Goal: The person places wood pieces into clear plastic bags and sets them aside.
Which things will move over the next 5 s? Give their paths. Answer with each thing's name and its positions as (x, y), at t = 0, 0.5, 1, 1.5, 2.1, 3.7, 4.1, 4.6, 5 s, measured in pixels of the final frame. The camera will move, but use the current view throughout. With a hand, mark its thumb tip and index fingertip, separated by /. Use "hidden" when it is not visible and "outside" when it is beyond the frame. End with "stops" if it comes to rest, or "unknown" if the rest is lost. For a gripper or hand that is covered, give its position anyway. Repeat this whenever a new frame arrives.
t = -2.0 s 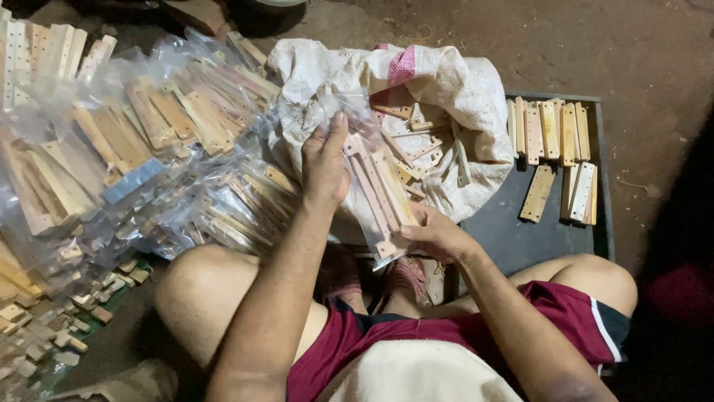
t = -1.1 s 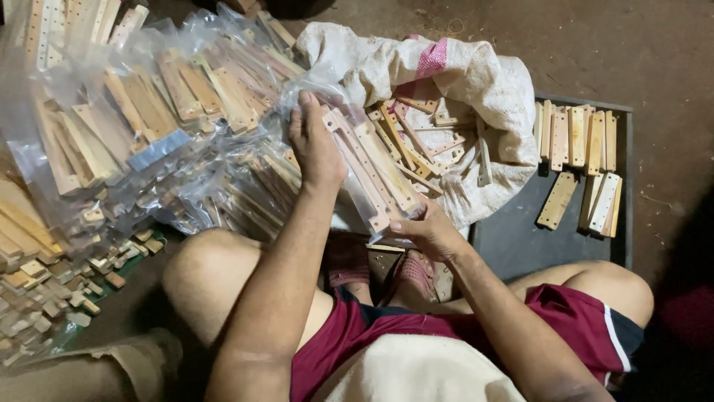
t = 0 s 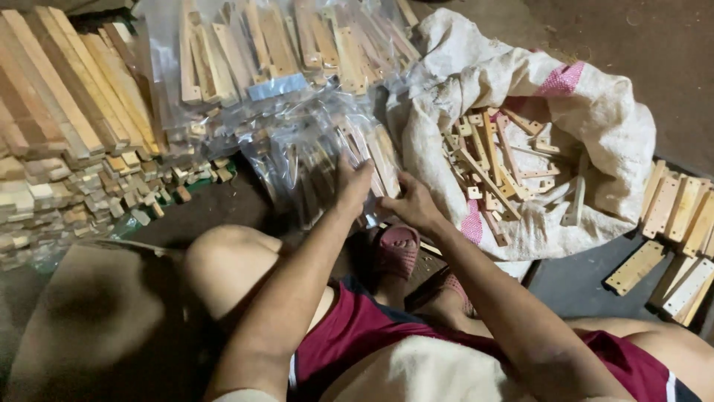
clear plastic bag of wood pieces: (366, 156) (343, 143) (373, 153) stops
white woven sack with pink stripe: (524, 151) (524, 151) (524, 144) (521, 144) (534, 135) (533, 134) (541, 135) (538, 127) (545, 130)
left hand: (370, 159)/(343, 149) (343, 165)/(337, 165) (393, 156)/(385, 158) (471, 155)/(449, 160) (499, 121)/(472, 128) (491, 135)/(465, 135) (505, 133)/(478, 133) (499, 128)/(468, 132) (500, 132)/(472, 132)
right hand: (375, 206)/(384, 183) (354, 171)/(360, 156) (437, 217)/(442, 203) (460, 212)/(452, 206) (487, 201)/(493, 198) (460, 218)/(468, 231) (464, 185)/(468, 189) (467, 196)/(470, 182) (479, 189)/(475, 182)

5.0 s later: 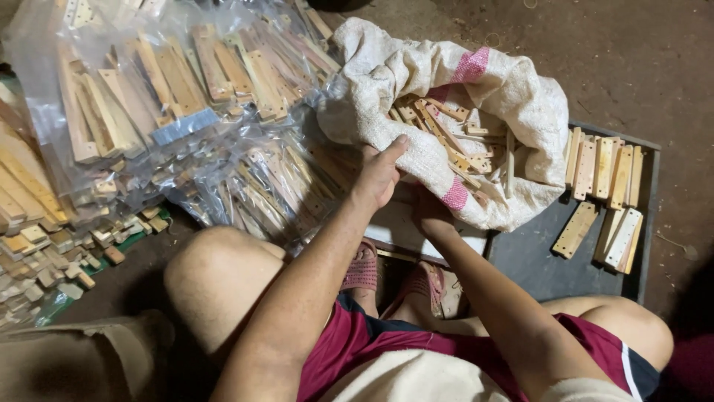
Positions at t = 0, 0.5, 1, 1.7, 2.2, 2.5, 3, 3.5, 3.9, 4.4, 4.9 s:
clear plastic bag: hidden hidden hidden (370, 219) (362, 195) (388, 188) (395, 193) (396, 198) (401, 195) (389, 204) (408, 197)
left hand: (415, 133)/(394, 136) (405, 136)/(382, 140) (405, 141)/(381, 146) (377, 180)/(367, 197) (353, 190)/(352, 186) (356, 208)/(357, 201) (399, 190)/(387, 193) (390, 187)/(383, 185) (395, 188)/(387, 186) (373, 195)/(365, 189) (400, 172)/(398, 172)
right hand: (416, 187)/(412, 181) (397, 242)/(400, 230) (389, 234)/(387, 220) (365, 225)/(361, 214) (425, 161)/(379, 172) (433, 150)/(434, 157) (370, 216)/(388, 216) (406, 185)/(411, 190) (405, 180)/(411, 192) (409, 175)/(406, 181) (551, 178)/(552, 181)

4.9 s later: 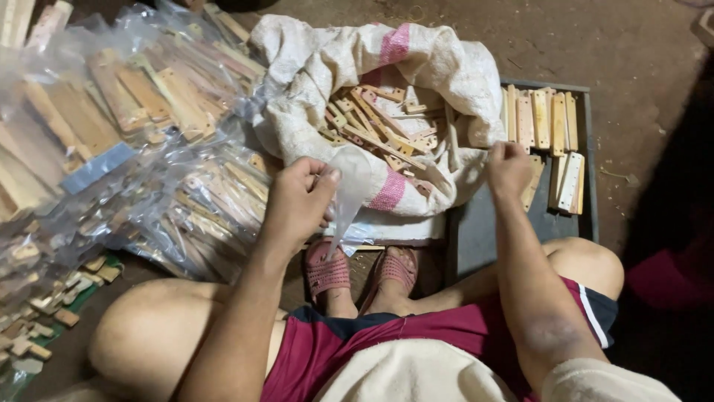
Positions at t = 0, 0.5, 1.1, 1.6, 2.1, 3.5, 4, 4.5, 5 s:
clear plastic bag: (348, 199) (446, 162) (464, 189) (465, 207) (460, 199) (495, 177) (487, 176) (490, 172) (448, 181)
wide wood slat with holes: (533, 182) (528, 178) (586, 136) (531, 173) (580, 158) hidden hidden hidden hidden
narrow wood slat with holes: hidden hidden (583, 182) (583, 182) (583, 182) (525, 187) (540, 187) hidden hidden
left hand: (334, 175)/(334, 175) (433, 146)/(432, 145) (456, 170)/(458, 168) (462, 167)/(464, 166) (453, 160)/(453, 159) (486, 149)/(485, 150) (482, 151)/(478, 153) (479, 152)/(476, 156) (390, 137)/(388, 135)
right hand: (497, 146)/(500, 149) (507, 199)/(520, 203) (616, 160)/(614, 160) (532, 173)/(536, 167) (586, 155)/(596, 151) (531, 195)/(543, 202) (572, 214)/(585, 178) (488, 176)/(521, 149) (475, 179)/(456, 182)

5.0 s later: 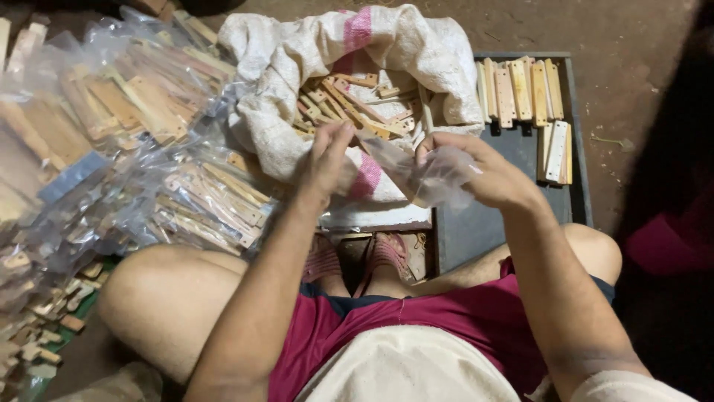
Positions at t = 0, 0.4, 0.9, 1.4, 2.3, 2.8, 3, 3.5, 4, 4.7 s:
clear plastic bag: (413, 168) (375, 168) (327, 192) (318, 205) (291, 197) (324, 197) (335, 192) (337, 187) (330, 189) (326, 189)
pale thin wood stick: (426, 112) (426, 112) (426, 112) (426, 112) (388, 101) hidden hidden hidden hidden hidden
tan notched wood stick: hidden hidden hidden hidden hidden (321, 145) (321, 145) (321, 145) (343, 132) (398, 113)
left hand: (350, 129)/(352, 126) (306, 156)/(319, 151) (292, 180)/(278, 174) (298, 196)/(298, 190) (269, 173)/(271, 175) (307, 179)/(316, 179) (321, 187)/(327, 186) (328, 189)/(329, 184) (312, 189)/(313, 192) (303, 176)/(306, 183)
right hand: (435, 163)/(418, 168) (400, 149)/(383, 134) (333, 163)/(329, 169) (331, 181)/(327, 176) (463, 125)/(457, 123) (341, 192)/(349, 197) (339, 177)/(347, 183) (346, 183)/(354, 181) (368, 143)/(370, 141) (480, 110)/(473, 104)

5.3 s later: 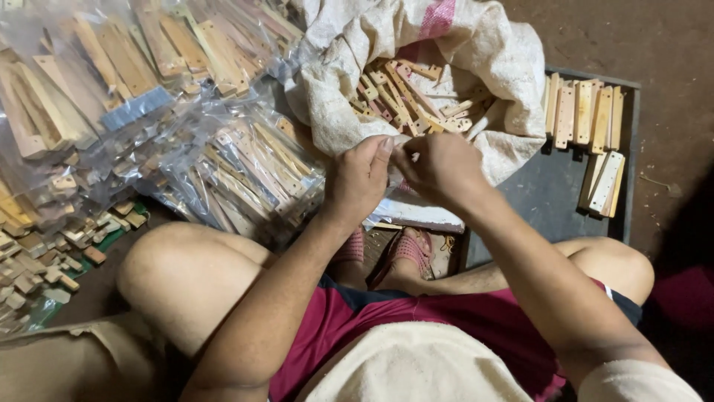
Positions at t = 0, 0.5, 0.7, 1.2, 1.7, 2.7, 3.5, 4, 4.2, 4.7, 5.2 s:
white woven sack with pink stripe: (418, 92) (418, 92) (418, 92) (418, 92) (418, 92) (418, 92) (418, 92) (418, 92) (418, 92) (418, 92) (439, 93)
clear plastic bag: (395, 168) (396, 167) (398, 153) (389, 165) (415, 146) (365, 137) (300, 135) (96, 6) (35, 17) (93, 70) (93, 70)
left hand: (389, 144)/(396, 145) (390, 141)/(401, 142) (380, 131)/(392, 133) (369, 139)/(375, 144) (422, 190)/(423, 125) (341, 70)/(340, 71) (308, 148)/(310, 157) (118, 47)/(97, 48) (50, 43)/(55, 51) (85, 54)/(112, 50) (385, 108)/(380, 106)
right hand: (404, 156)/(409, 164) (405, 148)/(411, 166) (430, 151)/(432, 119) (421, 169)/(420, 163) (440, 112)/(439, 104) (376, 208)/(374, 182) (307, 215)/(321, 184) (128, 91)/(156, 77) (74, 93)/(105, 67) (127, 68)/(125, 37) (419, 126)/(417, 121)

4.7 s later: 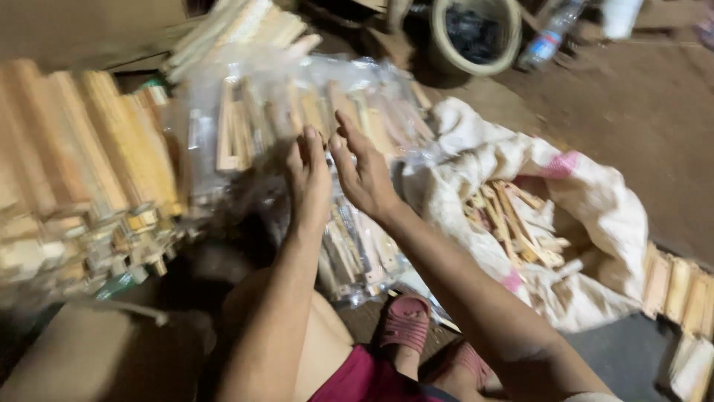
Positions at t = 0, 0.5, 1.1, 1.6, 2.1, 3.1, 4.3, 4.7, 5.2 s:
white woven sack with pink stripe: (530, 218) (556, 222) (549, 217) (558, 221) (589, 232) stops
clear plastic bag: hidden hidden hidden hidden (582, 297) (539, 310) (571, 332) (544, 292) (541, 314)
left hand: (316, 128)/(322, 122) (518, 228)/(502, 218) (518, 248)/(505, 238) (501, 244)/(494, 240) (603, 291)/(560, 242) (575, 279)/(560, 272) (592, 334)/(578, 296) (544, 272)/(543, 269) (533, 288)/(528, 273)
right hand: (335, 143)/(336, 116) (533, 248)/(529, 241) (488, 311)/(481, 298) (496, 288)/(497, 289) (630, 257)/(612, 269) (599, 257)/(587, 262) (577, 294)/(582, 324) (569, 294)/(580, 304) (567, 281)/(582, 287)

